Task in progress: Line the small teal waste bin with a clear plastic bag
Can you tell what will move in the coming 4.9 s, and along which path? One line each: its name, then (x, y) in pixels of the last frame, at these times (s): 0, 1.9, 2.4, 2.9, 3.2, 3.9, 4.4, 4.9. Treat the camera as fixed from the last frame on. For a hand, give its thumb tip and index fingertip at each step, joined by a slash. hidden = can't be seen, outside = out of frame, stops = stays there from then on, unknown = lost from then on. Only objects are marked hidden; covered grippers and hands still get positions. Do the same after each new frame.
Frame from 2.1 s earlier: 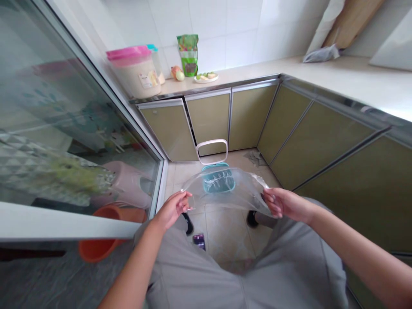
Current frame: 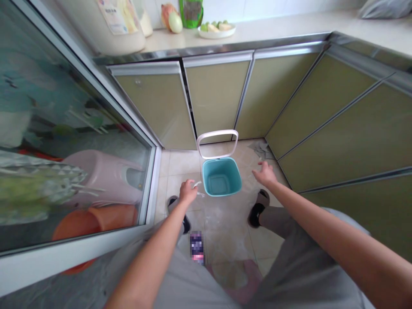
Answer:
white hinged bin rim: (217, 144) (217, 144) (217, 144) (217, 144) (217, 144) (221, 171) (216, 143) (217, 144)
left hand: (197, 187)/(195, 182) (210, 169)/(205, 185) (187, 73)/(203, 129) (204, 138)/(197, 146) (194, 187)/(194, 187) (197, 196)/(200, 196) (196, 196)/(198, 196) (198, 192)/(195, 188)
right hand: (253, 170)/(259, 164) (274, 147)/(278, 170) (302, 95)/(281, 133) (247, 139)/(252, 152) (239, 188)/(235, 186) (240, 183)/(236, 183) (229, 138)/(228, 128) (247, 154)/(250, 147)

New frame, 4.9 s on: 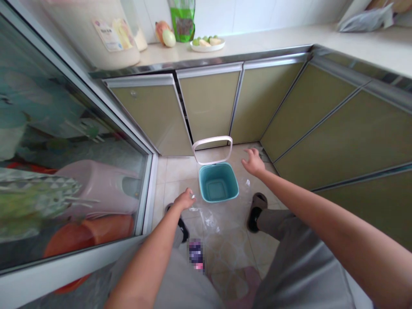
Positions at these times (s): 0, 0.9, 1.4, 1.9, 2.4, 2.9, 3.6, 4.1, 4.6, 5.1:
clear plastic bag: (221, 220) (225, 227) hidden (256, 301) (260, 252) (231, 198) (217, 185) (221, 176) (217, 173) (216, 179)
left hand: (195, 199)/(193, 195) (188, 199)/(185, 205) unknown
right hand: (242, 160)/(245, 152) (259, 207)/(257, 210) unknown

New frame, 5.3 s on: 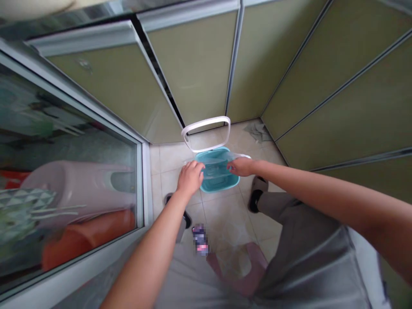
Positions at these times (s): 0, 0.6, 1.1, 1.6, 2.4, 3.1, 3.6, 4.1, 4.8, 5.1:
left hand: (201, 173)/(203, 168) (194, 184)/(196, 183) (193, 192)/(196, 194) (194, 195)/(197, 198) unknown
right hand: (231, 172)/(228, 171) (245, 175)/(241, 173) (247, 180)/(245, 180) (247, 184)/(244, 184) (237, 163)/(238, 165) (238, 162)/(239, 164) (234, 154)/(235, 159) unknown

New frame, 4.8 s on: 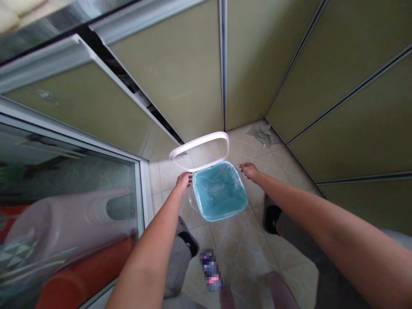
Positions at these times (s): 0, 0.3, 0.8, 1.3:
white hinged bin rim: (200, 152) (200, 152) (218, 190) (218, 190)
left hand: (192, 172)/(193, 174) (181, 170)/(183, 168) (190, 193)/(191, 191) unknown
right hand: (239, 165)/(239, 169) (239, 163)/(237, 161) (251, 175)/(243, 165) (254, 205)/(243, 196)

